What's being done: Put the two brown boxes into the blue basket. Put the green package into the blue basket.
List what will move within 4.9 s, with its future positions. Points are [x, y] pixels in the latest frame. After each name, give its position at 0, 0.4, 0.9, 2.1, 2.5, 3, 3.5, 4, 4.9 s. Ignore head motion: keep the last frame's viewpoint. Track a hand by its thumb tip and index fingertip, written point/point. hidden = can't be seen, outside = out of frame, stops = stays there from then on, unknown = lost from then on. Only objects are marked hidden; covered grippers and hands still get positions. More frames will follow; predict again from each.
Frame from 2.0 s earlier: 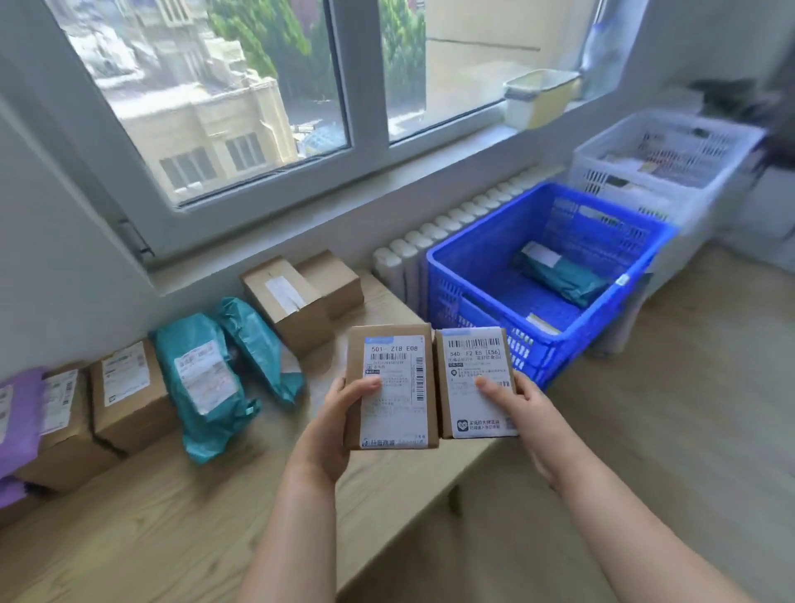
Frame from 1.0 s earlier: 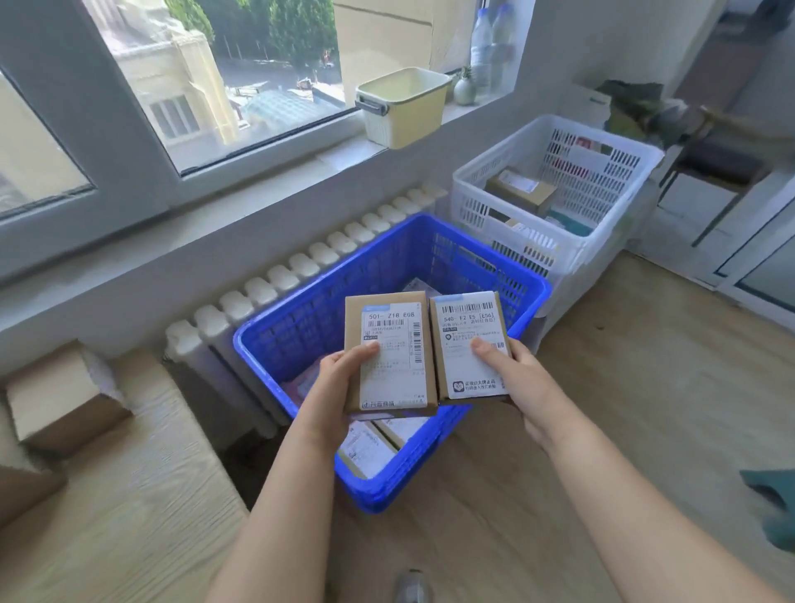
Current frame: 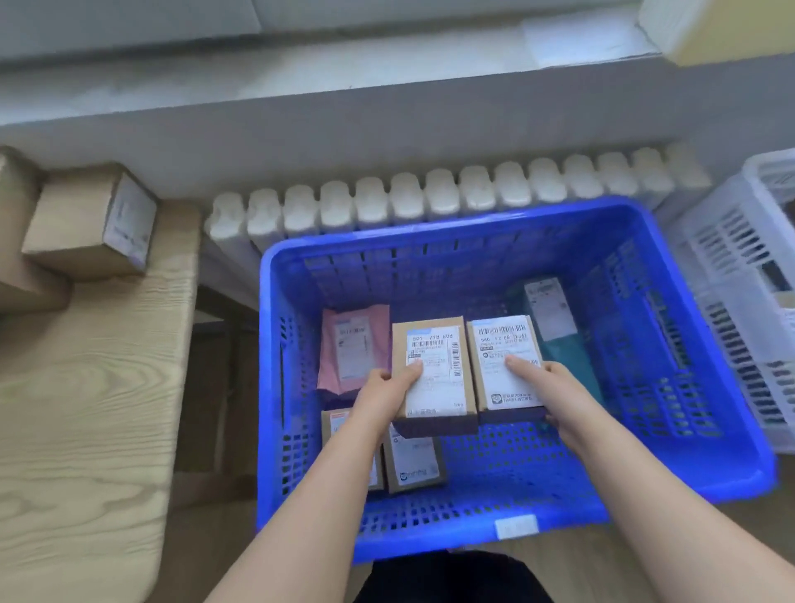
small brown box with blue-marked label: [434, 374] [421, 336] [417, 332] [405, 325] stops
small brown box with white label: [507, 366] [477, 326] [464, 326] [452, 319] stops
left hand: [426, 358]/[405, 375] [422, 332]/[403, 342] [410, 337]/[399, 335] [397, 335]/[378, 318] [409, 356]/[391, 334] [322, 392]/[311, 372] outside outside outside
right hand: [502, 359]/[506, 370] [475, 323]/[477, 330] [467, 328]/[470, 327] [454, 325]/[467, 326] [451, 332]/[464, 331] [381, 357]/[384, 341] outside/[18, 484] outside outside

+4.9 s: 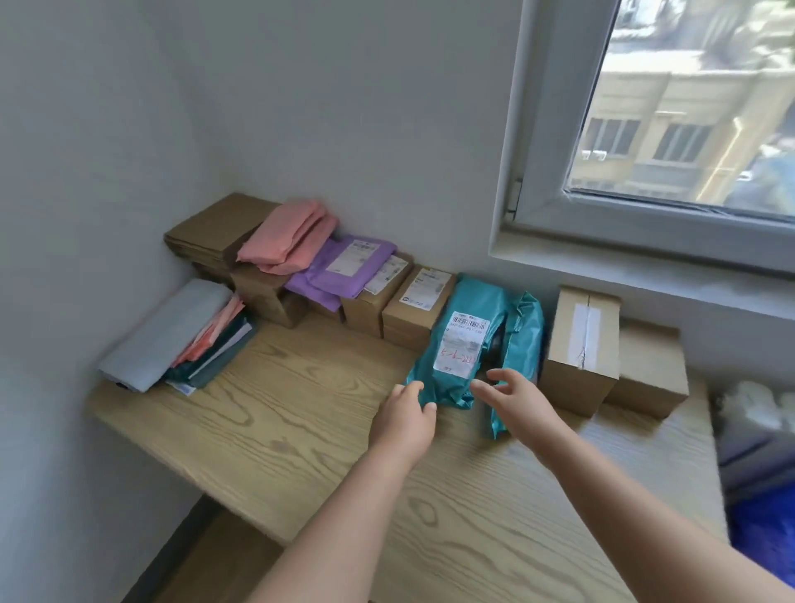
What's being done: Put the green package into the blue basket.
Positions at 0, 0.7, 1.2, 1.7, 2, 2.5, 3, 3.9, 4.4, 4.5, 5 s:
large green package: [461, 342] [462, 344] [456, 358] [435, 362] [448, 371] [445, 373] [449, 372] outside outside outside outside
left hand: [429, 399]/[419, 379] [429, 359]/[427, 349] [440, 328]/[440, 355] [425, 292]/[419, 323] [431, 313]/[435, 325] [422, 308]/[433, 324] [422, 307]/[435, 320] [756, 537]/[712, 546] outside outside outside
right hand: [470, 378]/[485, 370] [463, 337]/[477, 347] [464, 352]/[463, 356] [445, 358]/[445, 347] [456, 329]/[453, 331] [455, 341]/[454, 336] [455, 339]/[458, 333] outside/[763, 602] outside outside outside

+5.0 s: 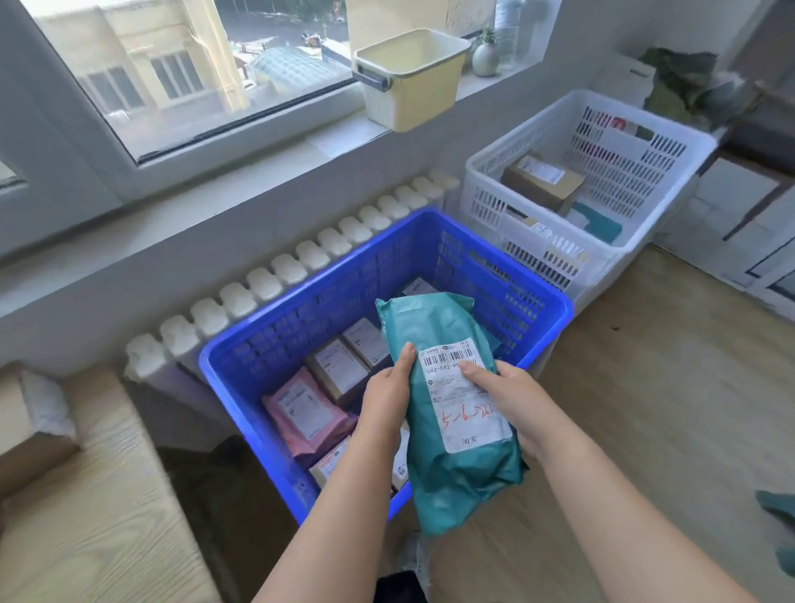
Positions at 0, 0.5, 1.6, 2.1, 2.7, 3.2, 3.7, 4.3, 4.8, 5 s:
large green package: [450, 400] [453, 357] [418, 350] [419, 352] [419, 356] [418, 359] [417, 354] stops
left hand: [415, 346]/[425, 379] [416, 302]/[422, 335] [398, 353]/[383, 339] [401, 349]/[394, 328] [416, 344]/[413, 321] [411, 341]/[413, 320] [416, 359]/[410, 342] [403, 340]/[389, 327] [401, 344]/[386, 323] [401, 346]/[389, 324]
right hand: [459, 363]/[453, 366] [450, 310]/[447, 310] [419, 330]/[415, 320] [415, 326]/[413, 314] [426, 318]/[422, 315] [428, 326]/[419, 311] [440, 342]/[431, 346] [421, 330]/[401, 315] [421, 333]/[400, 316] [426, 331]/[406, 317]

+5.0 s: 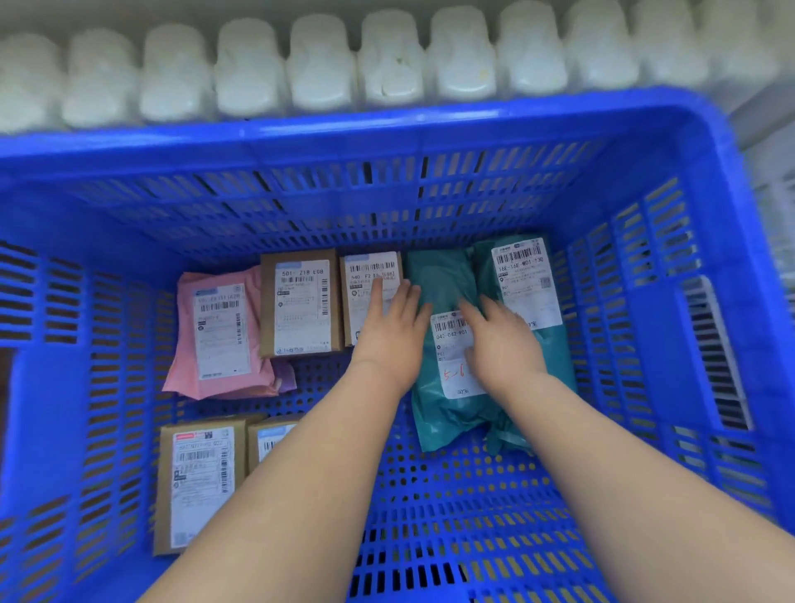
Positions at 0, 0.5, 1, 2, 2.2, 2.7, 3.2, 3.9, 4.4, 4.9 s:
left hand: [417, 340]/[426, 291] [299, 415]/[314, 328] outside unknown
right hand: [476, 344]/[464, 295] [415, 384]/[398, 323] outside unknown

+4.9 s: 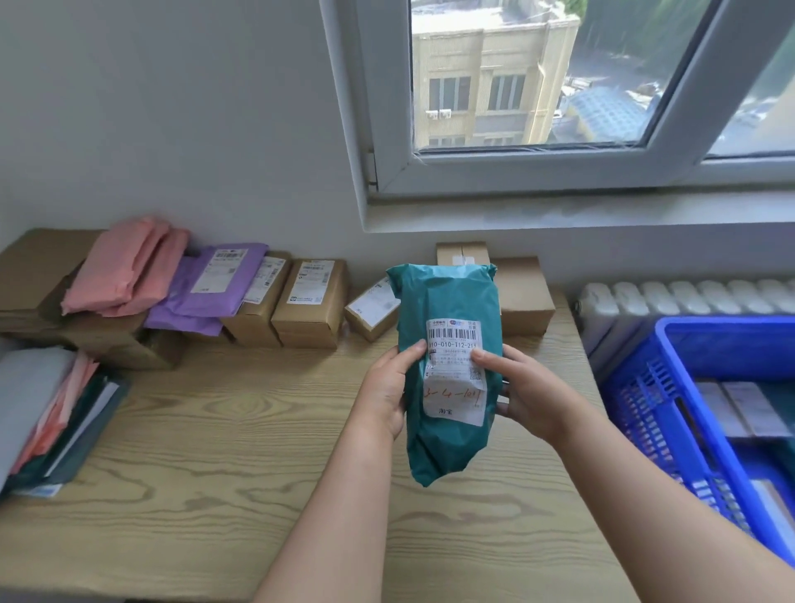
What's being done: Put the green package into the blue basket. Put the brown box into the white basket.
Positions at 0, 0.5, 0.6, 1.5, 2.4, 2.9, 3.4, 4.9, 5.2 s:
narrow green package: [450, 368] [544, 412] [583, 432] outside outside outside outside outside outside
left hand: [427, 341]/[434, 339] [551, 379]/[546, 377] [594, 397]/[585, 396] outside outside outside outside outside outside/[789, 413]
right hand: [470, 353]/[464, 344] [580, 398]/[570, 391] [626, 421]/[612, 412] outside outside outside outside outside outside

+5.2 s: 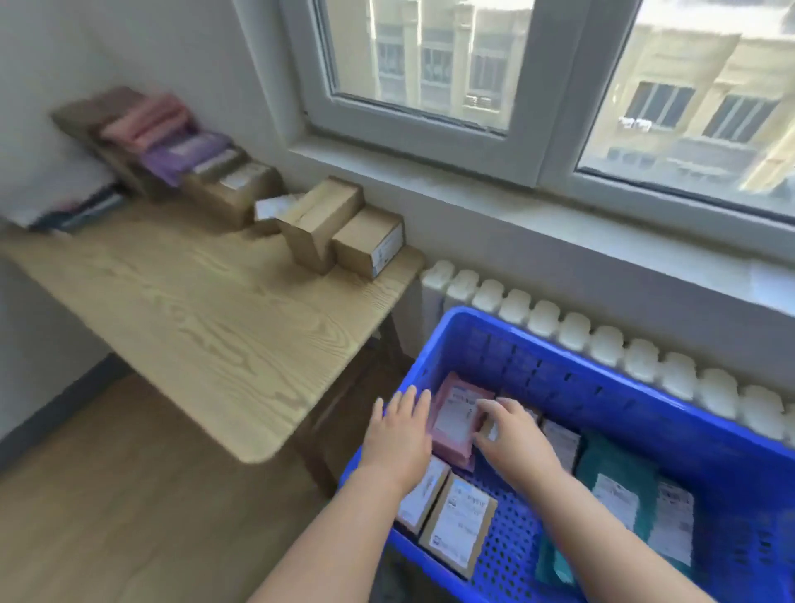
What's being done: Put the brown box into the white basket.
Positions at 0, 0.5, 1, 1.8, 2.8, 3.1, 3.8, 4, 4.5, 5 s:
tall brown taped box: [320, 224] [320, 224] [320, 224] [320, 224] [321, 218] [324, 228] [272, 262] [277, 271] [266, 265] [253, 269]
left hand: [427, 427]/[422, 381] [189, 373]/[181, 332] [8, 349]/[12, 309] [88, 233]/[100, 206] [271, 208]/[285, 199] [272, 215]/[290, 215] [217, 232]/[236, 230] [222, 235]/[236, 238] [218, 238]/[212, 237] [210, 246]/[220, 242]
right hand: [477, 432]/[477, 397] [245, 360]/[251, 324] [69, 347]/[87, 313] [121, 236]/[138, 216] [280, 218]/[311, 217] [286, 216]/[316, 228] [252, 245]/[267, 270] [249, 260]/[269, 276] [239, 249]/[255, 275] [235, 264]/[232, 269]

